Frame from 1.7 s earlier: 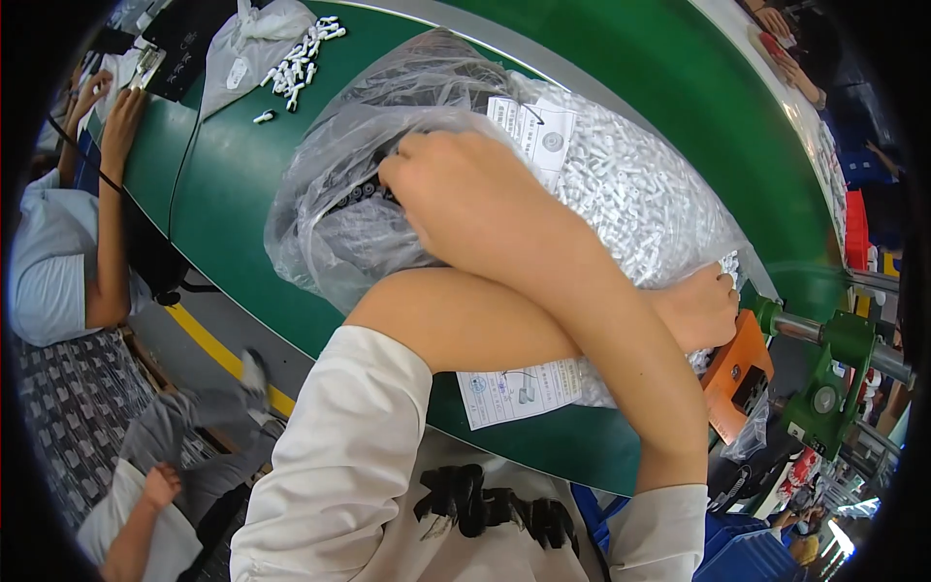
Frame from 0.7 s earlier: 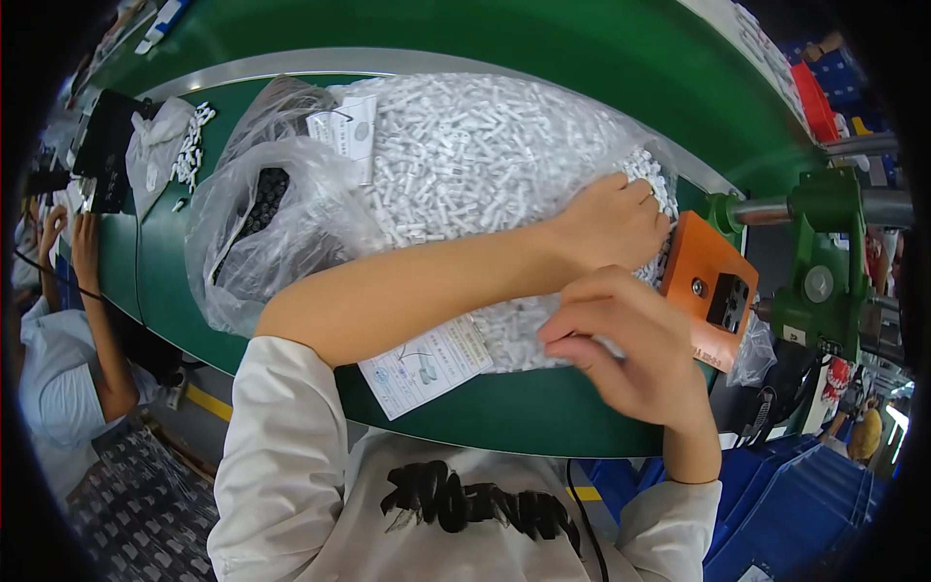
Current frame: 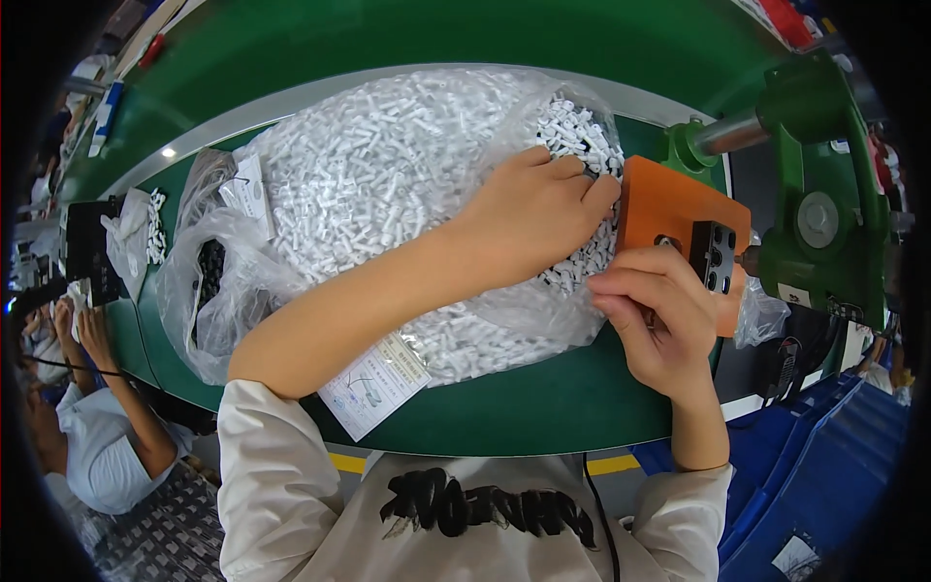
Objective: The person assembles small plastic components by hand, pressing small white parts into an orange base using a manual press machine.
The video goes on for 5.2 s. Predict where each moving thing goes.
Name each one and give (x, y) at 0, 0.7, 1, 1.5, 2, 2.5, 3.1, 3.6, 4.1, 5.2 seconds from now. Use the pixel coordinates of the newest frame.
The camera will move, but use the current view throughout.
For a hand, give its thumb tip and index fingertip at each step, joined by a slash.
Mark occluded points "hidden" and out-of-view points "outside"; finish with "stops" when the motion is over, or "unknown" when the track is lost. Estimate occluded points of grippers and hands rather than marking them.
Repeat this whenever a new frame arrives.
small white plastic part: hidden (628, 253) (639, 270) (638, 269) (637, 268) (632, 265) (632, 266) (629, 270) (633, 268) (630, 277)
small black plastic roller: hidden (653, 286) (650, 281) (648, 280) (644, 278) (635, 275) (636, 273) (636, 274) (637, 274) hidden
left hand: (590, 215)/(592, 198) (619, 257)/(620, 240) (619, 275)/(626, 261) (620, 276)/(634, 262) (619, 271)/(632, 264) (621, 269)/(629, 259) (619, 268)/(628, 256) (618, 265)/(628, 257) (622, 275)/(620, 263) (624, 273)/(618, 268)
right hand: (591, 302)/(594, 279) (632, 294)/(647, 270) (632, 286)/(650, 265) (632, 285)/(650, 262) (628, 285)/(648, 264) (622, 284)/(641, 266) (623, 282)/(642, 262) (620, 286)/(638, 269) (622, 286)/(645, 267) (618, 295)/(637, 266)

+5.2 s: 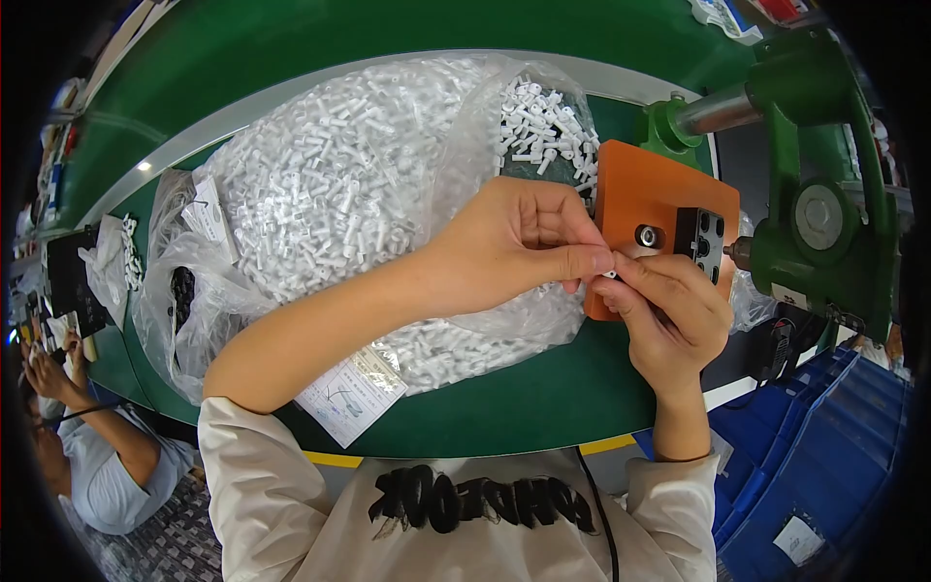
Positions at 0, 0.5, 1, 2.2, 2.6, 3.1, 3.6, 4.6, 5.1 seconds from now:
small white plastic part: (610, 272) hidden hidden (603, 243) (601, 239) (605, 247) (603, 247) stops
left hand: (603, 268)/(597, 262) (602, 265)/(595, 251) (603, 265)/(600, 249) (601, 266)/(600, 244) (592, 263)/(593, 242) (592, 263)/(596, 247) stops
right hand: (598, 289)/(617, 259) (606, 277)/(612, 246) (605, 275)/(621, 252) (611, 270)/(624, 250) stops

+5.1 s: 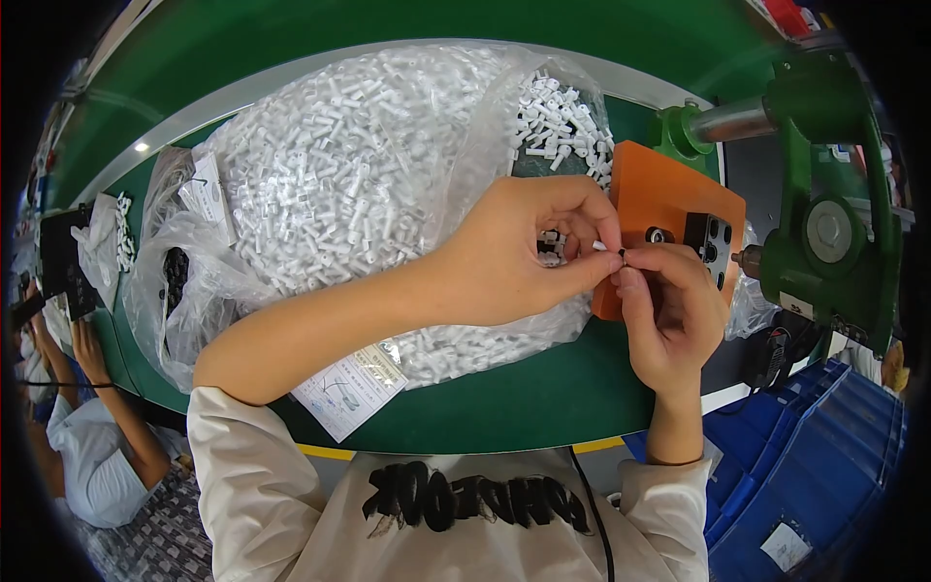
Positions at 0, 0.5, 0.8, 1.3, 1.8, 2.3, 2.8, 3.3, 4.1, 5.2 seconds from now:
small white plastic part: (607, 249) (611, 247) (608, 245) (614, 248) (624, 257) (609, 250) (616, 237) (610, 226) (610, 225) (616, 237)
small black plastic roller: (623, 255) (623, 256) (622, 257) (627, 255) (628, 258) (622, 257) (628, 243) (622, 232) (622, 232) (626, 243)
left hand: (602, 269)/(601, 250) (599, 268)/(603, 242) (593, 265)/(603, 228) (596, 261)/(603, 234) (600, 261)/(613, 239) (594, 271)/(613, 244) (602, 256)/(617, 234) (604, 248)/(613, 226) (605, 244)/(616, 224) (609, 255)/(620, 237)

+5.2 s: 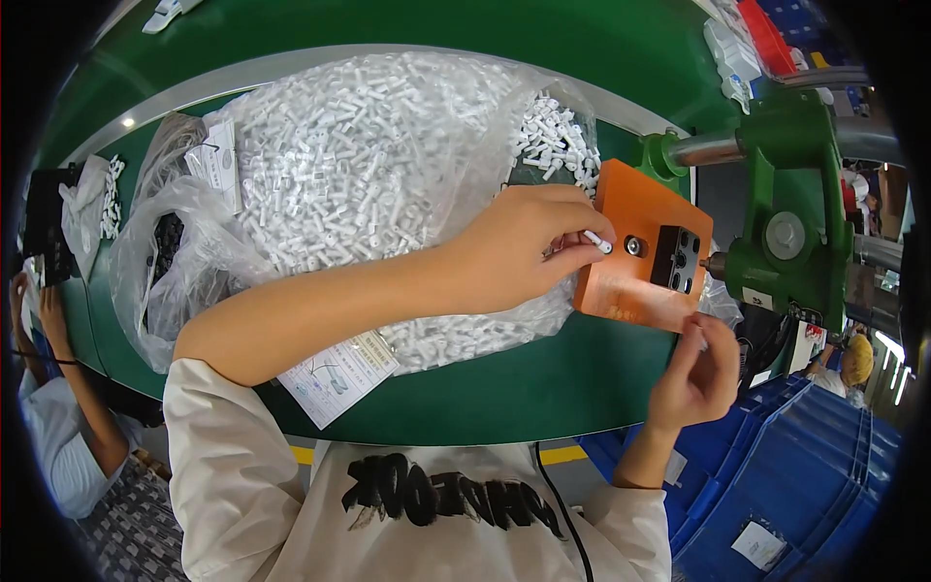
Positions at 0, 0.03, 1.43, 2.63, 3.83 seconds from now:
small white plastic part: (598, 242) (598, 242) hidden (587, 225) (594, 225)
left hand: (591, 257)/(602, 242) (591, 257)/(602, 242) (568, 245)/(602, 226) (571, 229)/(591, 219) (579, 233)/(596, 217)
right hand: (693, 327)/(702, 319) (682, 322)/(692, 314) (606, 250)/(606, 240) (599, 250)/(605, 231) (597, 246)/(609, 233)

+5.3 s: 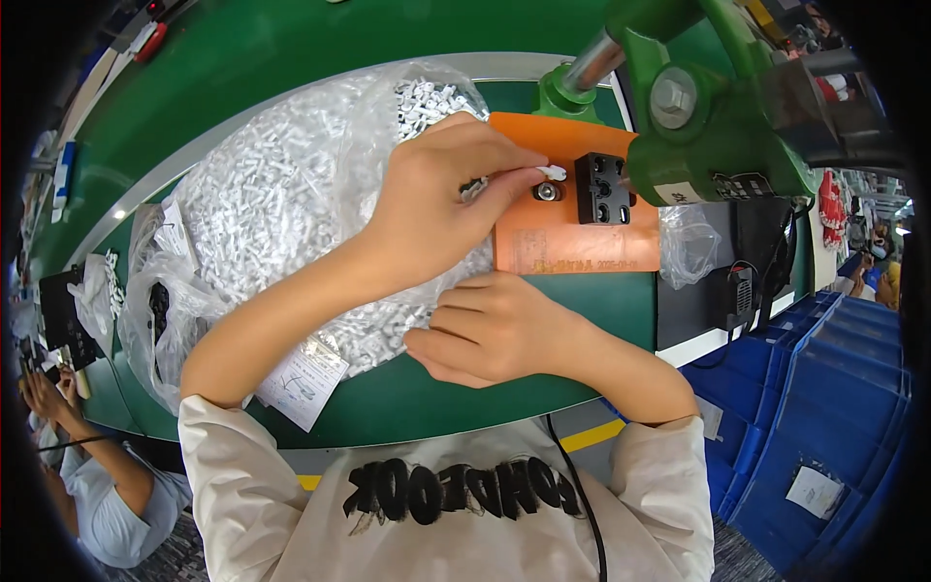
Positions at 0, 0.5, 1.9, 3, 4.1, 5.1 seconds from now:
small white plastic part: (551, 172) (598, 180) (590, 188) (590, 188) (597, 172) hidden
metal press lever with red knob: hidden hidden hidden (723, 325) (882, 216) hidden
left hand: (521, 179)/(533, 162) (570, 193)/(575, 178) (498, 187)/(516, 162) (497, 198)/(513, 174) (589, 177)/(588, 164) (126, 263)/(121, 256)
right hand: (429, 345)/(428, 336) (430, 339)/(443, 332) (729, 297)/(771, 291) (702, 386)/(687, 361) (867, 194)/(857, 156) (770, 243)/(765, 238)

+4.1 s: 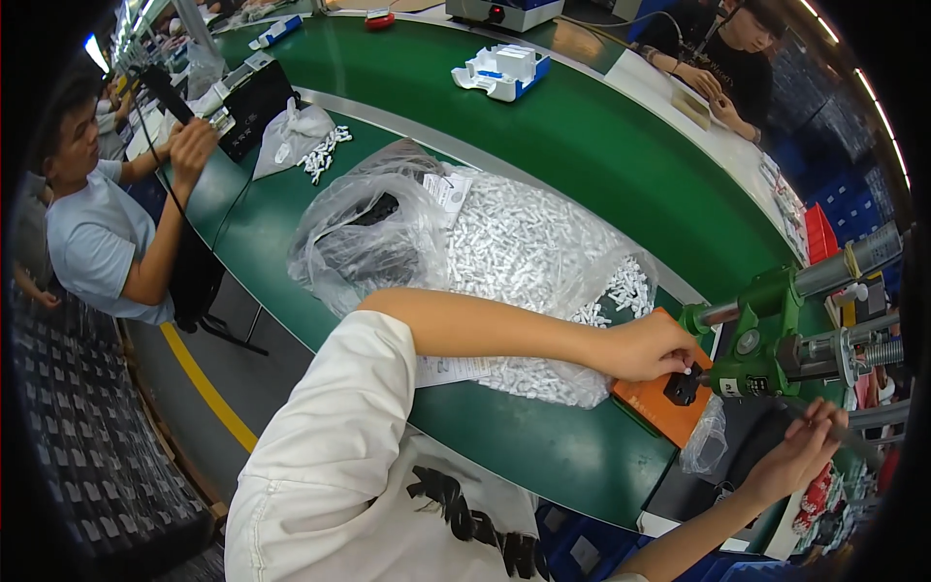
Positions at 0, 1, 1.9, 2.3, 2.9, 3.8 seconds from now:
small white plastic part: (687, 370) hidden (346, 156) stops
metal press lever with red knob: (826, 423) (841, 393) stops
left hand: (681, 370)/(683, 364) (345, 149)/(346, 140) (610, 329)/(609, 323) (611, 333)/(612, 328) (601, 343)/(606, 330) (621, 329)/(635, 322)
right hand: (828, 428)/(833, 408) (755, 459)/(754, 452) (676, 460)/(671, 463) (505, 334)/(497, 311) (366, 231)/(366, 224) (367, 238)/(366, 227)

